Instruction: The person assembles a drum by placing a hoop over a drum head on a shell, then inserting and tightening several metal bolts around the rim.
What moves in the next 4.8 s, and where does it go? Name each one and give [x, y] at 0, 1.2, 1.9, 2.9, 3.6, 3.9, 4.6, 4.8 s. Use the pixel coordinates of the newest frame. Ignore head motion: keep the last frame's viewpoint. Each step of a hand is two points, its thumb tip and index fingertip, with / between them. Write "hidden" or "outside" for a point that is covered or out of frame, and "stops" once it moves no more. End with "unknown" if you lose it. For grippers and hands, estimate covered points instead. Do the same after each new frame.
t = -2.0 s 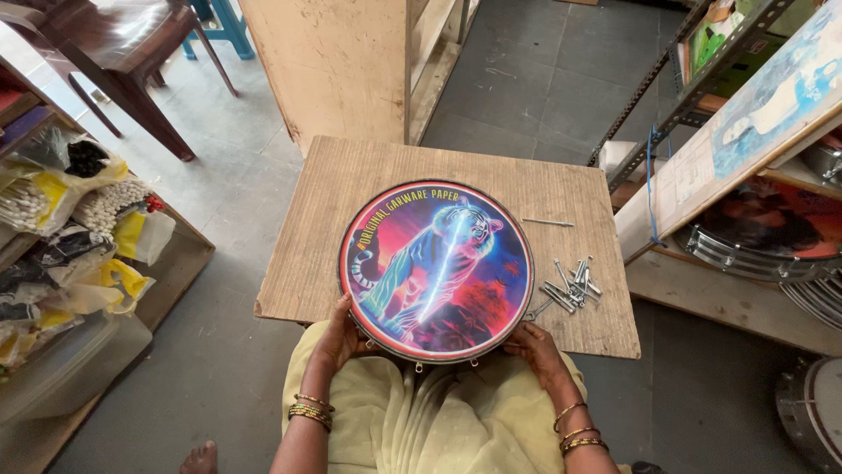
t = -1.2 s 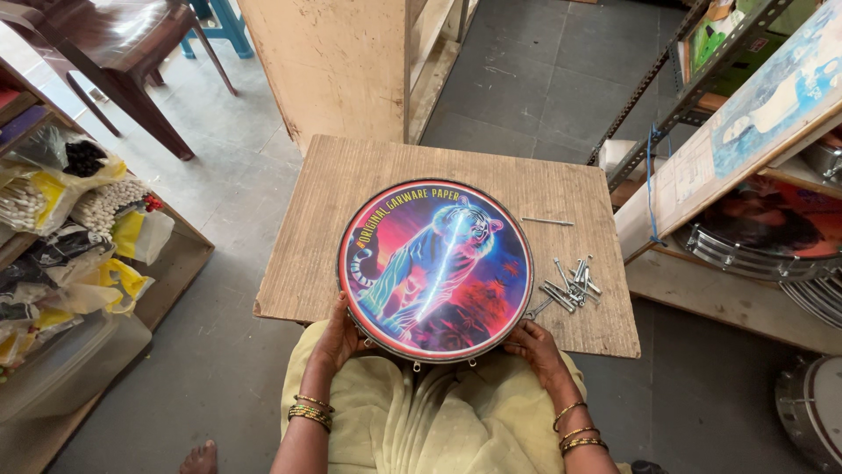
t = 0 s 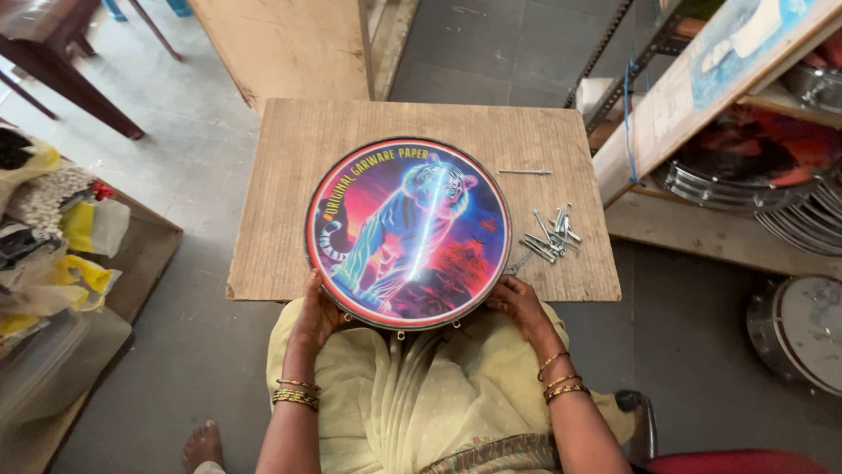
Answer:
drum with tiger-print head: [408, 233] [422, 196] [420, 194] [418, 206] stops
metal hook bolt: [541, 245] [541, 245] [532, 253] [439, 326] [415, 298] [424, 302] [413, 307] [421, 314]
left hand: [315, 271]/[345, 272] [359, 262]/[377, 253] [354, 264]/[377, 260] [441, 342]/[442, 328] [423, 299]/[414, 303] [423, 311]/[427, 285] [425, 301]/[412, 300] [421, 317]/[423, 306]
right hand: [495, 284]/[490, 284] [501, 269]/[494, 275] [533, 268]/[536, 258] [446, 326]/[438, 321] [425, 331]/[436, 325] [431, 332]/[424, 333] [431, 330]/[427, 327] [436, 333]/[433, 338]

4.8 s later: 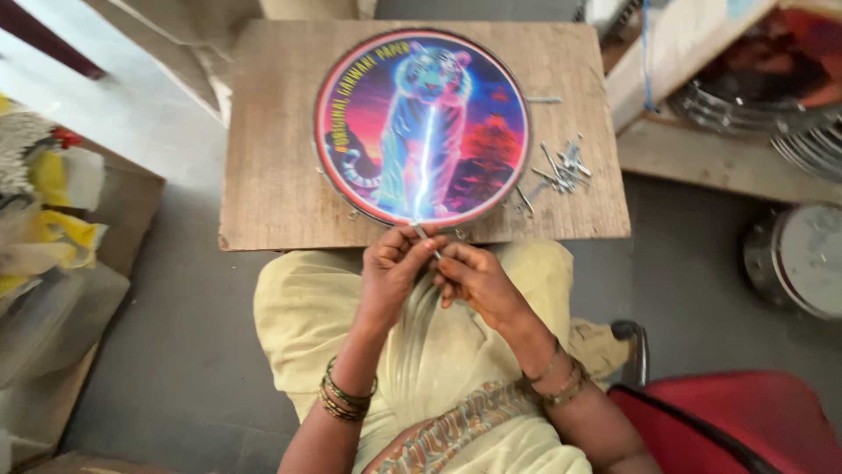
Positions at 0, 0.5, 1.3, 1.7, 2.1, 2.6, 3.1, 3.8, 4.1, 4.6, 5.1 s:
metal hook bolt: [429, 242] [422, 241] [422, 237] [416, 244] [426, 240] [417, 250] [426, 261] [431, 258] [454, 265] [474, 234] [466, 234]
left hand: [428, 246]/[429, 234] [427, 240]/[427, 232] [422, 240]/[422, 222] [422, 234]/[408, 233] [430, 248]/[431, 233] [429, 249]/[419, 249] [434, 259]/[427, 262] [436, 261]/[432, 262] [457, 284]/[451, 283] [454, 284]/[449, 273] [449, 275]/[446, 266]
right hand: [443, 261]/[440, 266] [432, 264]/[430, 269] [435, 260]/[433, 267] [423, 268]/[433, 259] [446, 264]/[438, 269] [428, 279]/[434, 286] [436, 286]/[451, 282] [439, 300]/[435, 305] [457, 279]/[455, 271] [478, 241]/[476, 232] [465, 242]/[466, 233]

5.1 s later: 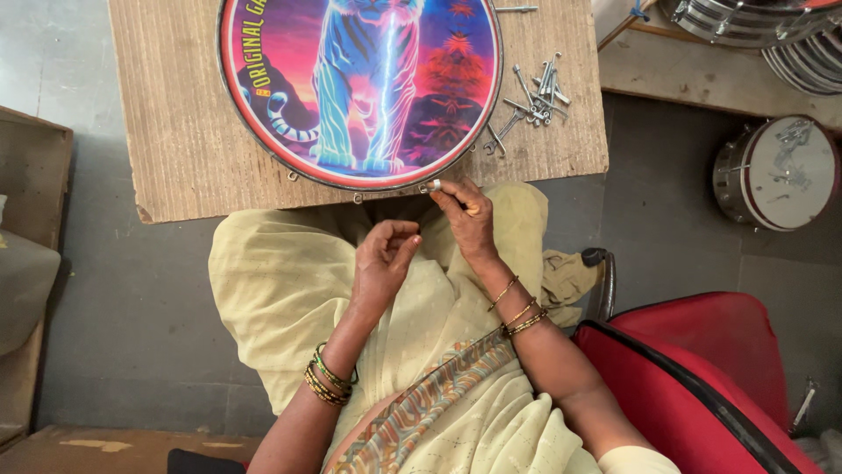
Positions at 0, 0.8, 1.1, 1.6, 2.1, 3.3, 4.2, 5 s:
drum with tiger-print head: [359, 68] [363, 63] [370, 59] [374, 55] [368, 55] [372, 51] [367, 48] [361, 51]
metal hook bolt: [434, 187] [423, 183] [422, 183] [423, 180] [421, 181] [424, 178] [417, 177] [415, 179]
left hand: [418, 237]/[414, 226] [431, 183]/[428, 168] [435, 181]/[431, 168] [438, 178]/[432, 165] [438, 177]/[432, 164] [441, 176]/[435, 163] [434, 176]/[428, 161] [427, 183]/[421, 167]
right hand: [434, 195]/[434, 184] [442, 202]/[438, 188] [441, 192]/[432, 193] [435, 192]/[425, 182] [429, 190]/[421, 186] [432, 171]/[420, 188] [432, 184]/[420, 191] [420, 181]/[413, 193]

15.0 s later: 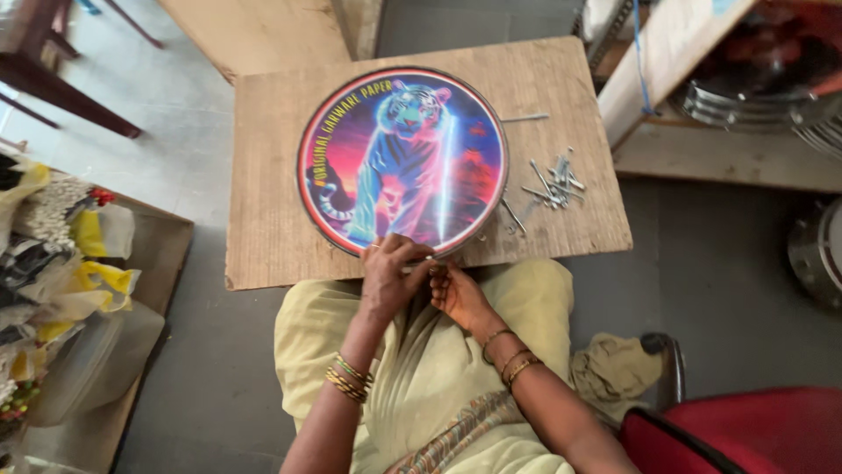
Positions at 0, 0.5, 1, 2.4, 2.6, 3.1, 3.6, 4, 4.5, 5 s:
drum with tiger-print head: [401, 163] [407, 171] [403, 180] [398, 180] [396, 181] [401, 171] stops
metal hook bolt: [432, 259] [337, 98] [337, 98] [337, 98] [337, 98] [337, 98] [337, 98] [337, 98] [337, 98] hidden
metal hook bolt: [513, 217] [513, 217] [513, 217] hidden [507, 224] [520, 221] [535, 233] [507, 280] [461, 300] [462, 302]
left hand: [433, 264]/[429, 251] [368, 270]/[370, 256] [298, 214]/[304, 197] [441, 269]/[457, 224] [436, 266]/[454, 224] [439, 268]/[455, 225] [439, 266]/[455, 225] [439, 267]/[456, 224] [440, 276]/[449, 230] [444, 280]/[446, 251]
right hand: [452, 262]/[437, 274] [464, 262]/[453, 273] [475, 266]/[461, 273] [503, 245]/[508, 222] [497, 235]/[499, 233] [522, 235]/[523, 227] [531, 238]/[528, 233] [513, 264]/[506, 262] [470, 308]/[460, 303] [458, 314]/[458, 313]

